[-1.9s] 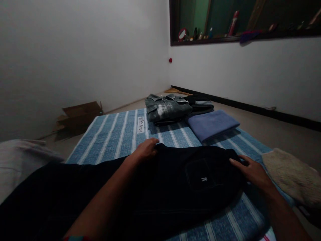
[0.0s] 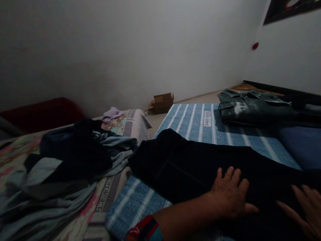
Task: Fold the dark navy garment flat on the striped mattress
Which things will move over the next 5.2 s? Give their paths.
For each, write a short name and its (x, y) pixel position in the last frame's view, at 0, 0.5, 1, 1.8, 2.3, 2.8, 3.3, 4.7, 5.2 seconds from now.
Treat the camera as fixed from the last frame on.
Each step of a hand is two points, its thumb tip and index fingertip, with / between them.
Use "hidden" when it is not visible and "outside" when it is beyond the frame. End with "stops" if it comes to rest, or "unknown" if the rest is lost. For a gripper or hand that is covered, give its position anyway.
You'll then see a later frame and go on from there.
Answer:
dark navy trousers: (238, 177) (238, 177) (232, 176) (223, 177) (224, 177) (226, 175) (225, 174) (228, 176) (230, 177)
left hand: (263, 210)/(248, 181) (175, 167)/(177, 163) (145, 159)/(147, 167) (142, 165)/(138, 157) (141, 160)/(140, 157) (138, 164)/(133, 168) (136, 157)/(135, 164) (134, 155)/(133, 164) (136, 156)/(135, 157)

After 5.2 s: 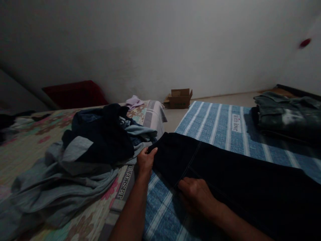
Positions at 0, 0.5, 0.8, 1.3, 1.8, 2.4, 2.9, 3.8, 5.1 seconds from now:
dark navy trousers: (263, 194) (263, 194) (263, 191) (262, 187) (260, 182) (259, 182) (260, 183) (258, 175) (261, 182)
left hand: (157, 148)/(155, 148) (153, 145)/(155, 147) (154, 147)/(154, 148) (187, 141)/(190, 141) (189, 145)/(191, 141) (190, 145)/(191, 142) (190, 143)/(191, 143) (176, 130)/(178, 132) (190, 144)/(192, 142)
right hand: (184, 194)/(180, 191) (184, 180)/(185, 160) (185, 182)/(189, 157) (185, 181)/(188, 158) stops

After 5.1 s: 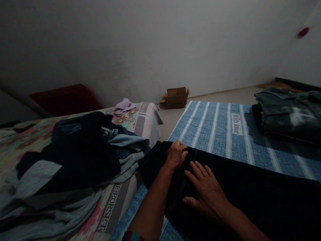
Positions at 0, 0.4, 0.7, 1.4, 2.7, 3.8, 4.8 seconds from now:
dark navy trousers: (273, 204) (274, 206) (275, 206) (278, 207) (281, 211) (284, 219) outside
left hand: (187, 152)/(189, 150) (187, 152)/(189, 151) (187, 151)/(188, 152) (183, 146)/(185, 150) (158, 133)/(161, 134) (186, 164)/(187, 154) (150, 155)/(148, 162)
right hand: (184, 200)/(184, 172) (183, 200)/(184, 173) (184, 201)/(184, 172) (184, 201)/(184, 172) (184, 200)/(184, 172) (184, 206)/(185, 171) outside/(181, 213)

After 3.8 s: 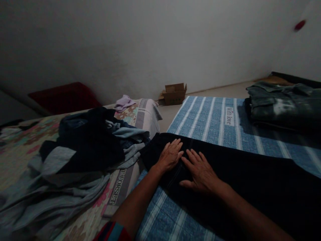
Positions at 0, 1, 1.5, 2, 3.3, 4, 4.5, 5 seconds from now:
dark navy trousers: (258, 187) (262, 207) (262, 207) (259, 206) (255, 196) (254, 194) (248, 191) (244, 189)
left hand: (182, 152)/(183, 144) (150, 145)/(148, 151) (152, 146)/(147, 151) (151, 148)/(149, 151) (152, 147)/(148, 145) (152, 148)/(148, 151) unknown
right hand: (180, 184)/(181, 157) (185, 214)/(177, 190) (185, 214)/(177, 191) (185, 213)/(176, 191) (195, 211)/(190, 197) (221, 229)/(210, 210) (232, 233)/(213, 213) outside/(233, 228)

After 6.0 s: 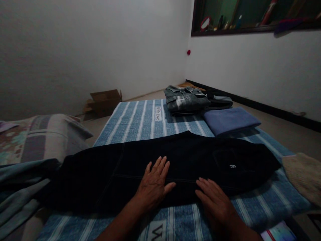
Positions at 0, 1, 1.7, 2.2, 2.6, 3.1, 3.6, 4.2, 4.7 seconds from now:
left hand: (174, 184)/(171, 164) (187, 188)/(183, 167) (186, 189)/(182, 165) (186, 189)/(182, 166) (185, 188)/(182, 165) (185, 189)/(182, 165) (185, 193)/(181, 165) (200, 149)/(193, 137) (200, 149)/(193, 138)
right hand: (209, 200)/(196, 193) (211, 198)/(198, 191) (209, 192)/(197, 184) (211, 194)/(200, 186) (212, 193)/(201, 185) (230, 189)/(214, 178) (236, 189)/(220, 178) (235, 189)/(220, 178) (248, 185)/(236, 171)

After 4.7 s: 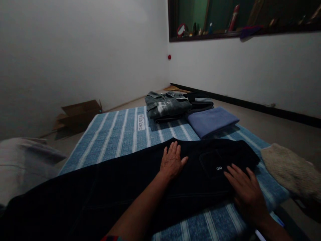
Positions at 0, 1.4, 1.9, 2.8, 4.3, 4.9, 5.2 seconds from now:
left hand: (187, 157)/(180, 146) (193, 209)/(185, 180) (169, 229)/(172, 208) (163, 228)/(171, 214) (163, 234)/(167, 229) (168, 223)/(161, 193) (167, 227)/(161, 194)
right hand: (237, 188)/(224, 175) (231, 193)/(220, 180) (187, 212)/(178, 210) (191, 215)/(181, 214) (188, 225)/(178, 225) (176, 224)/(170, 223) (168, 215)/(162, 200)

